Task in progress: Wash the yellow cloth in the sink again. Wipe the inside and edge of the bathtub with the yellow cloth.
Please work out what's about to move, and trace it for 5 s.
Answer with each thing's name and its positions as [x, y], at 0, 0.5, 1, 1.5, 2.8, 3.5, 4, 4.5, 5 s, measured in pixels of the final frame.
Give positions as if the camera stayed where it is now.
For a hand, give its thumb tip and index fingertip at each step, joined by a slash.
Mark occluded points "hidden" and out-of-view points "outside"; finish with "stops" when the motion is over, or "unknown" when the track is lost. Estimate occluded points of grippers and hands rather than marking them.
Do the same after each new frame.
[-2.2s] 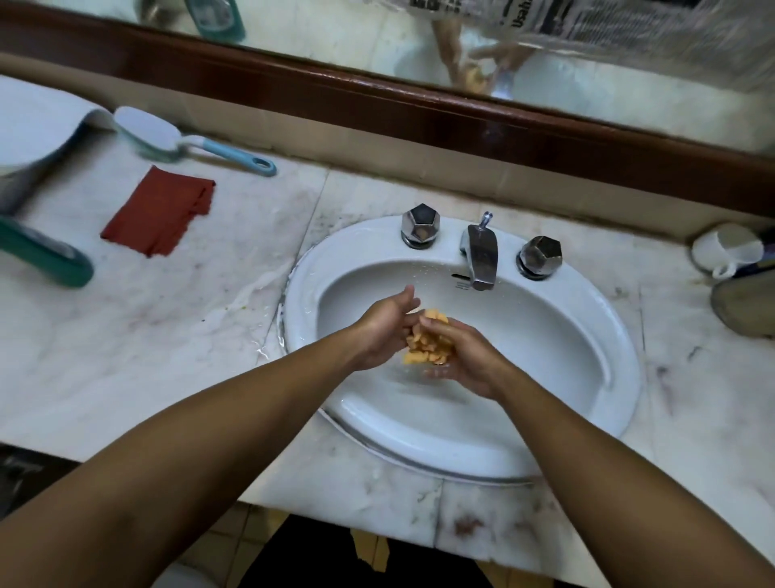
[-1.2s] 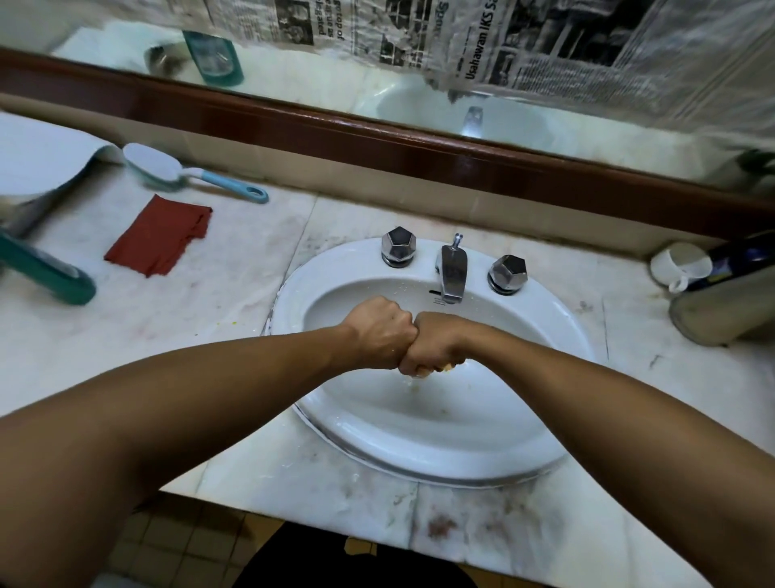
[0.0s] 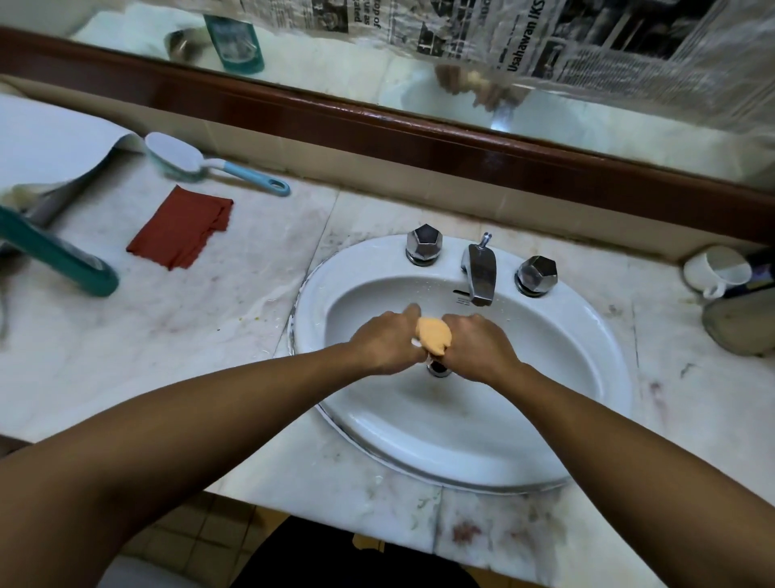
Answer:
yellow cloth: [432, 335] [424, 320] [445, 333] outside hidden hidden outside outside outside
left hand: [425, 353]/[413, 332] [426, 317]/[420, 318] [434, 346]/[428, 333] outside unknown
right hand: [438, 354]/[450, 341] [431, 331]/[439, 325] [429, 317]/[431, 310] outside/[160, 582] unknown

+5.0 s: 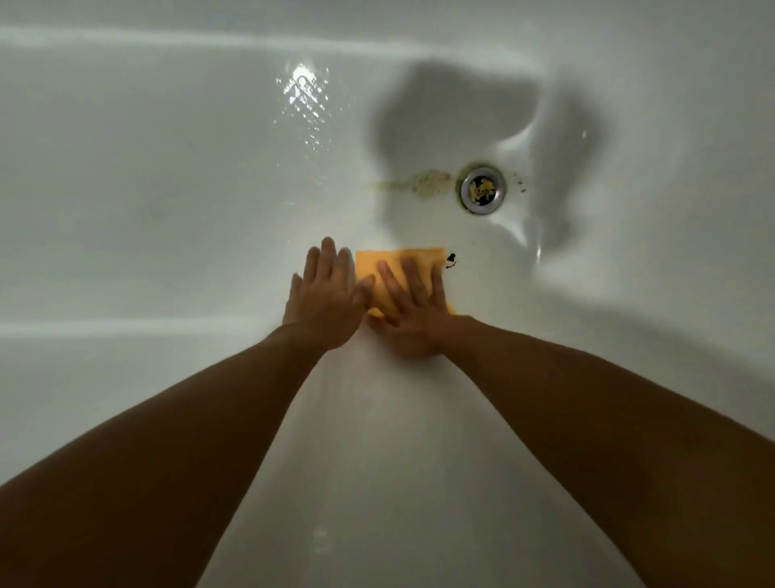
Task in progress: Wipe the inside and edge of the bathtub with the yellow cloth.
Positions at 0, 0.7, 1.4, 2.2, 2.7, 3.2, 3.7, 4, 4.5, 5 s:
yellow cloth: [401, 276] [556, 175] [680, 58] [755, 30] outside [710, 92] [734, 23] [628, 198] [656, 250] outside
left hand: [366, 279]/[342, 252] [410, 252]/[360, 234] [452, 237]/[424, 213] [550, 341]/[477, 294] [539, 345]/[482, 295] [529, 330]/[478, 292] [533, 331]/[482, 290] [524, 317]/[473, 284] [515, 327]/[465, 297] [540, 392]/[495, 349]
right hand: [365, 314]/[370, 276] [508, 191]/[529, 156] [639, 117]/[632, 67] [707, 139]/[699, 79] [701, 71]/outside [660, 164]/[646, 111] [673, 111]/[666, 50] [593, 244]/[583, 200] [619, 292]/[612, 254] [750, 319]/[738, 257]

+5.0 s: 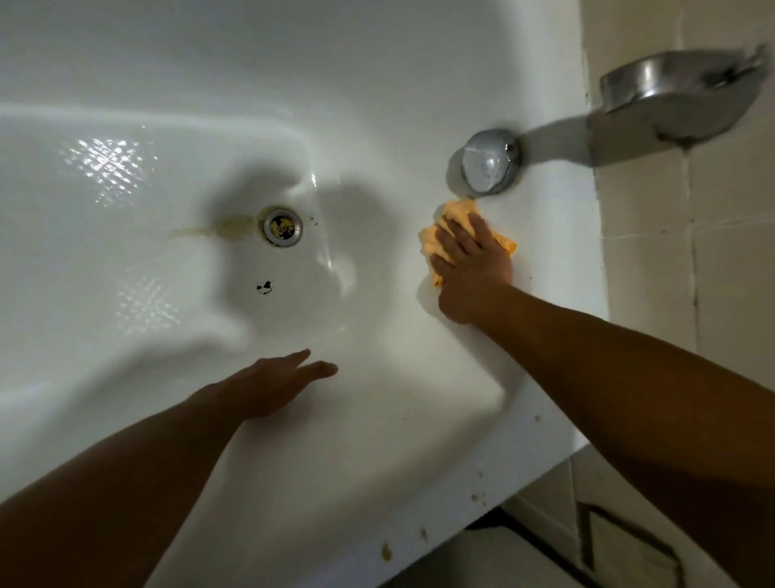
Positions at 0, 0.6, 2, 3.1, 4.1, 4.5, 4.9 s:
yellow cloth: [463, 240] [488, 305] [448, 265] [381, 347] [216, 414] [237, 439] [341, 418]
left hand: [335, 366]/[311, 349] [326, 382]/[314, 372] [323, 365]/[303, 360] [311, 410]/[301, 394] outside outside outside
right hand: [443, 285]/[434, 249] [467, 347]/[449, 311] [430, 312]/[419, 290] [381, 368]/[382, 355] [153, 424]/[210, 419] [191, 452]/[233, 462] [311, 392]/[324, 427]

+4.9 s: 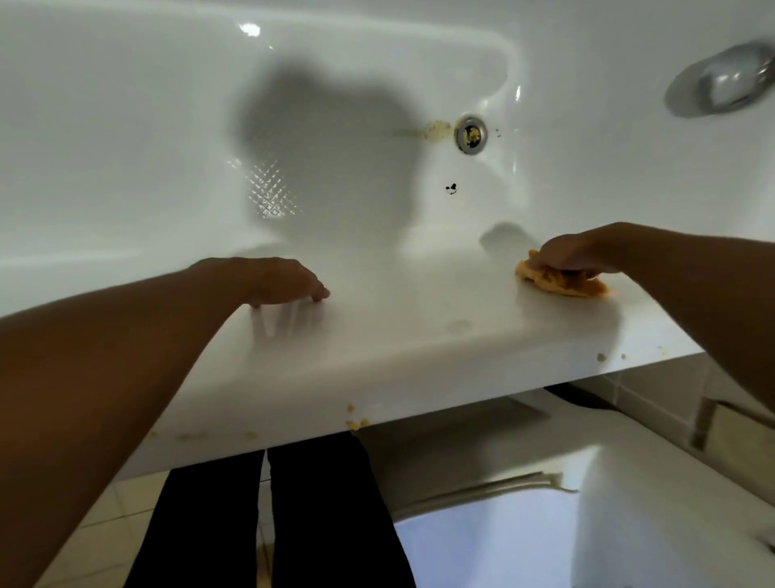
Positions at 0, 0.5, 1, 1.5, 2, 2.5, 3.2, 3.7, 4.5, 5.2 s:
yellow cloth: [559, 279] [483, 278] [308, 292] [119, 304] outside outside outside outside outside outside
left hand: [324, 293]/[318, 304] [332, 289]/[319, 305] [184, 307]/[192, 310] outside/[14, 333] outside outside outside outside outside outside
right hand: [532, 261]/[550, 282] [461, 286]/[458, 284] [286, 301]/[290, 316] [91, 316]/[121, 316] outside outside outside outside outside outside

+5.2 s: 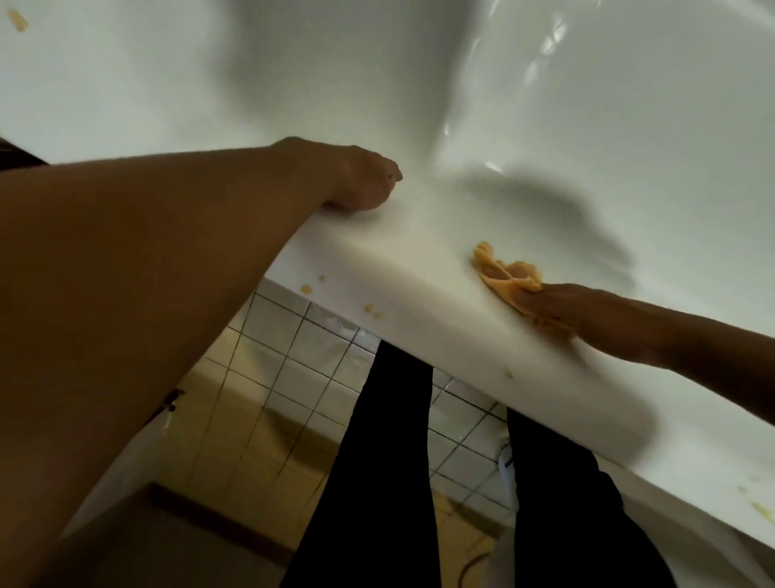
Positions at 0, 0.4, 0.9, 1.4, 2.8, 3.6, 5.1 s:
yellow cloth: [511, 281] [470, 246] [462, 254] [441, 233] [518, 140] [542, 165] [706, 9]
left hand: [386, 173]/[396, 169] [387, 183]/[396, 179] [391, 182]/[398, 179] [391, 187]/[395, 186] [400, 162]/[408, 137] [441, 214]/[429, 190] [548, 149]/[520, 61]
right hand: [519, 294]/[481, 278] [474, 273]/[462, 255] [457, 265]/[439, 276] [436, 248]/[412, 231] [491, 169]/[489, 136] [523, 205]/[518, 177] [656, 50]/[664, 7]

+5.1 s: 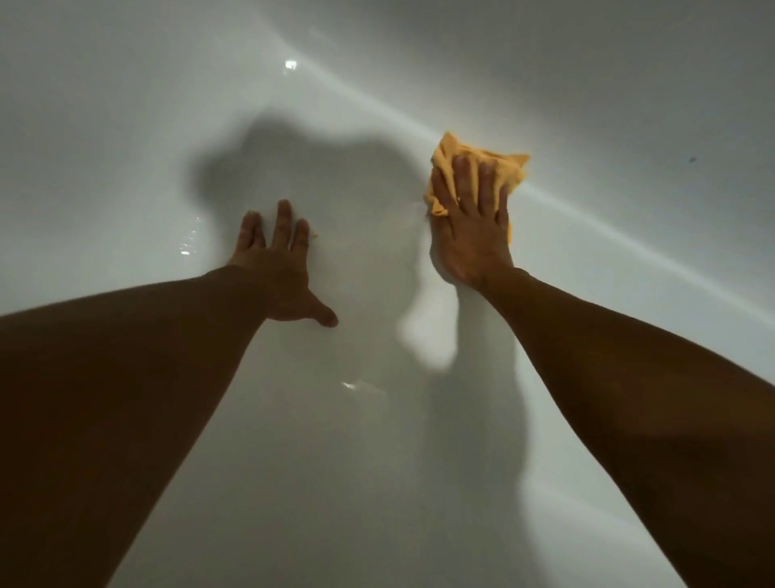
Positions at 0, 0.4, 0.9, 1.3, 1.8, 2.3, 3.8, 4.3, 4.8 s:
yellow cloth: [475, 178] [642, 192] [690, 203] [764, 179] outside outside hidden outside outside
left hand: [342, 313]/[298, 214] [476, 312]/[458, 238] [481, 311]/[444, 250] [532, 299]/[500, 223] outside outside outside outside outside
right hand: [439, 212]/[440, 174] [610, 231]/[634, 186] [653, 239]/[674, 192] [746, 229]/[760, 172] outside outside unknown

